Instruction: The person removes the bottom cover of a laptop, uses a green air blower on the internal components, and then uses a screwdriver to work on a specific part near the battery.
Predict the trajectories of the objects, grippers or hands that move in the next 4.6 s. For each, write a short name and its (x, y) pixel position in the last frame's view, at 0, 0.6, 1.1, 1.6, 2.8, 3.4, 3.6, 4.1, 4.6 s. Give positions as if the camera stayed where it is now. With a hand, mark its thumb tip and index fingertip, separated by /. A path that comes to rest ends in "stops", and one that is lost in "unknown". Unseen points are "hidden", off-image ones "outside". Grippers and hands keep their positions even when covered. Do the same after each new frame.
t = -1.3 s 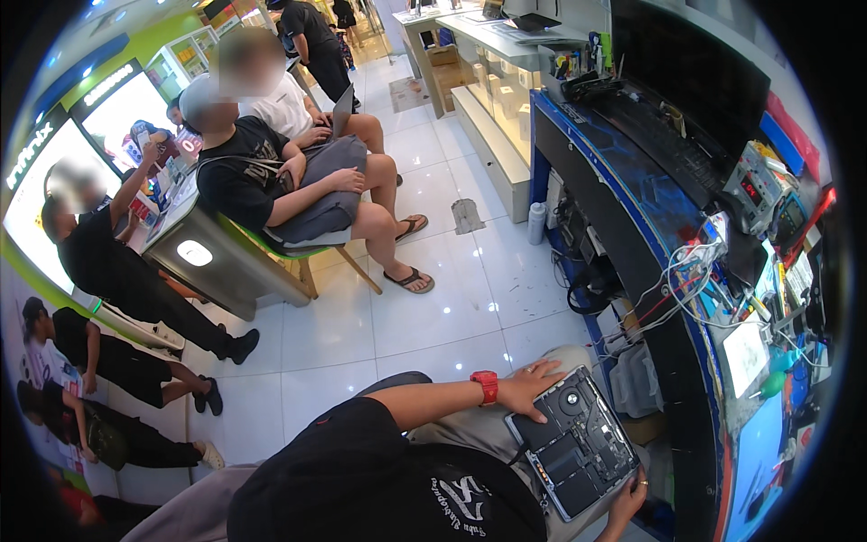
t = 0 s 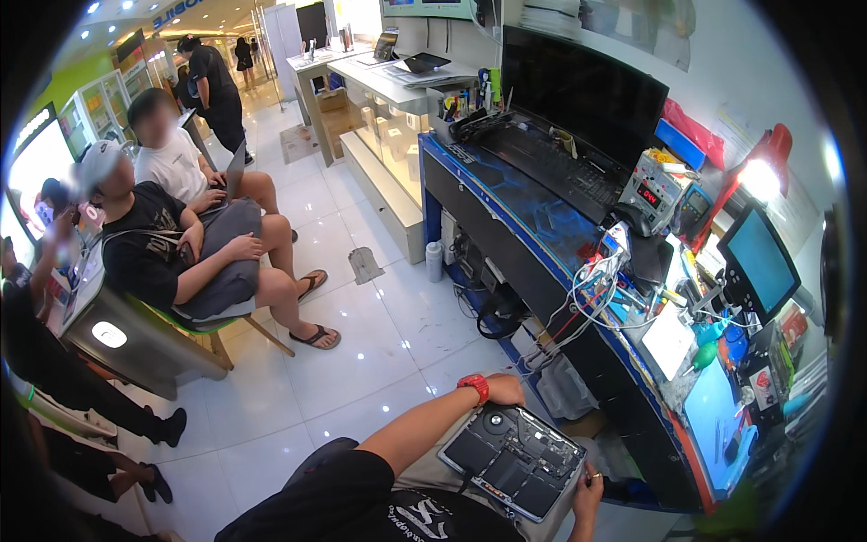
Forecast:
open laptop with exposed internals: (513, 459) (510, 457) (503, 442) (492, 447) (495, 445) (482, 443) (475, 443) (458, 439) (457, 438)
small dark screwdriver: (588, 476) (610, 457) (604, 440) (600, 430) hidden hidden hidden hidden hidden
left hand: (523, 404)/(518, 404) (524, 404)/(518, 405) (519, 405)/(505, 400) (508, 401)/(491, 405) (514, 396)/(500, 397) (490, 391)/(481, 393) (478, 394)/(471, 394) (462, 388)/(452, 390) (458, 385)/(447, 390)
right hand: (584, 478)/(587, 464) (590, 454)/(574, 448) outside (597, 434)/(602, 418) (714, 437)/(721, 429) (554, 422)/(544, 422) (545, 417)/(535, 418) (527, 405)/(517, 408) (523, 404)/(513, 408)

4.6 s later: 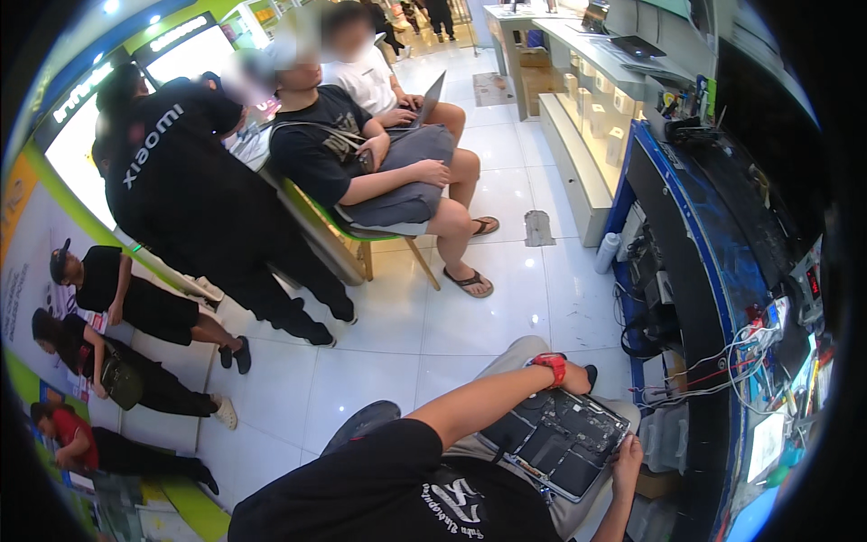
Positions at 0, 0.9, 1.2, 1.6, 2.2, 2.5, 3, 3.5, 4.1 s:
open laptop with exposed internals: (557, 439) (542, 397) (547, 413) (552, 416) (550, 414) (553, 417) (556, 418) (554, 419) (546, 411)
left hand: (586, 388)/(572, 388) (563, 361)/(562, 364) (577, 367)/(568, 372) (583, 371)/(572, 373) (581, 373)/(571, 376) (584, 372)/(574, 375) (583, 375)/(575, 377) (592, 377)/(579, 382) (592, 377)/(575, 389)
right hand: (629, 434)/(618, 433) (618, 394)/(610, 392) (617, 408)/(617, 402) (621, 408)/(622, 405) (625, 405)/(622, 407) (627, 406)/(624, 407) (631, 406)/(626, 409) (625, 407)/(622, 408) (656, 289)/(661, 285)

